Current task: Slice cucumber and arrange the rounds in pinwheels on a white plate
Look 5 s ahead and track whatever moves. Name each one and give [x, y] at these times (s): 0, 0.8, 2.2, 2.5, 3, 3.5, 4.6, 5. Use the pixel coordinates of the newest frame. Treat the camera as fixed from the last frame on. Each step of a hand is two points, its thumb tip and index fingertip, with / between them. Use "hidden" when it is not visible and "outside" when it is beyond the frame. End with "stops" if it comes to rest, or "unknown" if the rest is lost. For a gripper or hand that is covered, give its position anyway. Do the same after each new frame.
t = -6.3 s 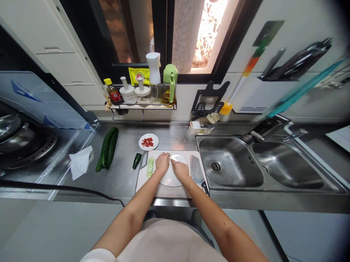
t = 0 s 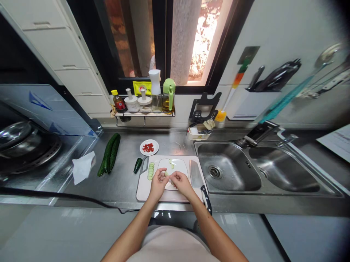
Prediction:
thin cucumber slice: [168, 177] [170, 162] [171, 161] [171, 161] [172, 160] [173, 160] [172, 161] [170, 163]
left hand: [170, 176]/[166, 170] [169, 164]/[167, 163] stops
right hand: [170, 175]/[172, 178] [174, 162]/[174, 163] [175, 161]/[174, 161] [175, 161]/[174, 161] [175, 161]/[176, 160] [176, 162]/[177, 160] [175, 164]/[176, 164] [175, 170]/[175, 171]

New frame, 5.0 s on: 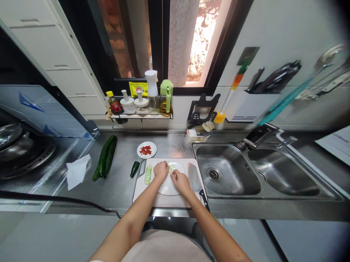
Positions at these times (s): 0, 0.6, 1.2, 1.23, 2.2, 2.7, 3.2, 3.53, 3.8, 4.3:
thin cucumber slice: hidden hidden [148, 181] [148, 181] [148, 181] [148, 181] [148, 181] [152, 179] [166, 183] [168, 184]
left hand: [166, 166]/[167, 167] [153, 175]/[153, 174] [144, 181]/[143, 180] [144, 181]/[143, 180] [146, 182]/[144, 183] [147, 182]/[144, 182] [146, 182]/[145, 183] [153, 178]/[151, 177] [166, 180]/[165, 179] [169, 180]/[167, 179]
right hand: [172, 174]/[173, 175] [177, 180]/[177, 179] [171, 173]/[169, 168] [171, 173]/[169, 168] [174, 183]/[173, 180] [175, 184]/[172, 182] [172, 188]/[171, 186] [172, 185]/[171, 181] [168, 184]/[165, 183] [169, 180]/[169, 182]

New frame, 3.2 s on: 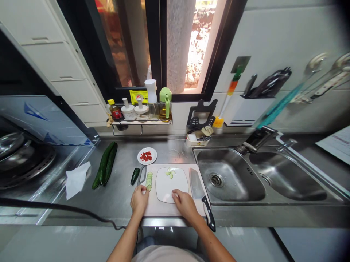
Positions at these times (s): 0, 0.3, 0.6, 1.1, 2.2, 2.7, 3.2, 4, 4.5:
thin cucumber slice: [149, 188] [153, 185] [167, 190] [169, 190] [168, 183] [172, 186] [178, 188] [183, 190] [183, 187]
left hand: [147, 189]/[145, 190] [153, 184]/[151, 184] [167, 187]/[166, 185] [170, 187]/[168, 185] [172, 185]/[168, 177] [173, 188]/[172, 180] [176, 191]/[179, 185] [181, 194]/[183, 192] [178, 191]/[182, 189]
right hand: [174, 194]/[172, 192] [173, 191]/[172, 188] [169, 191]/[166, 190] [170, 187]/[170, 188] [172, 186]/[172, 188] [175, 188]/[175, 191] [181, 192]/[180, 193] [185, 194]/[183, 192] [185, 192]/[183, 191]

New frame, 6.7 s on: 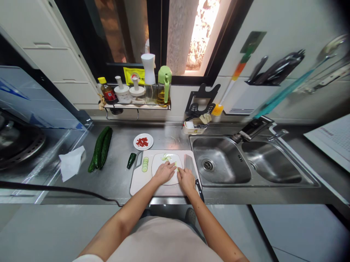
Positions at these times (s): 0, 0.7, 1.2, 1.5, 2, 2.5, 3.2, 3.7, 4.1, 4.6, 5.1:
thin cucumber slice: hidden hidden hidden hidden [144, 169] [145, 168] [159, 166] [160, 163] stops
left hand: [174, 172]/[177, 168] [174, 171]/[177, 168] [173, 168]/[176, 165] [156, 172]/[158, 169] [142, 170]/[139, 169] [144, 169]/[143, 169] [158, 164]/[156, 162] [156, 162]/[158, 162] [161, 162]/[161, 158] [162, 164]/[158, 155] [162, 164]/[158, 154]
right hand: [179, 172]/[178, 168] [179, 172]/[178, 168] [179, 171]/[179, 166] [182, 175]/[180, 171] [182, 177]/[179, 174] [182, 178]/[179, 174] [167, 164]/[165, 160] [164, 162]/[163, 163] [165, 164]/[163, 165] [164, 165]/[163, 166] [163, 165]/[164, 167]

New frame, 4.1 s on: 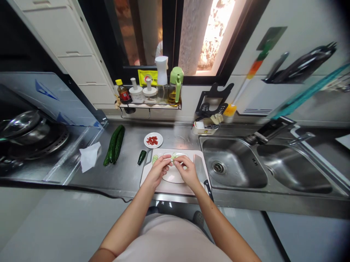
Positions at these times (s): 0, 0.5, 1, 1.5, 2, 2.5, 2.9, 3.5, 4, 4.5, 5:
thin cucumber slice: [172, 160] [172, 159] [172, 158] [174, 158] [181, 160] [184, 162] stops
left hand: [171, 159]/[171, 156] [172, 161]/[168, 153] [172, 161]/[168, 152] [175, 161]/[172, 154] [182, 163]/[178, 159] [183, 167]/[182, 164] stops
right hand: [175, 162]/[173, 162] [174, 162]/[173, 163] [174, 162]/[174, 165] [177, 160]/[178, 162] [184, 160]/[185, 161] [187, 163]/[186, 163] [187, 163]/[186, 164] [190, 161]/[191, 161] [189, 167]/[189, 167] [189, 166]/[190, 166] [191, 165]/[192, 165]

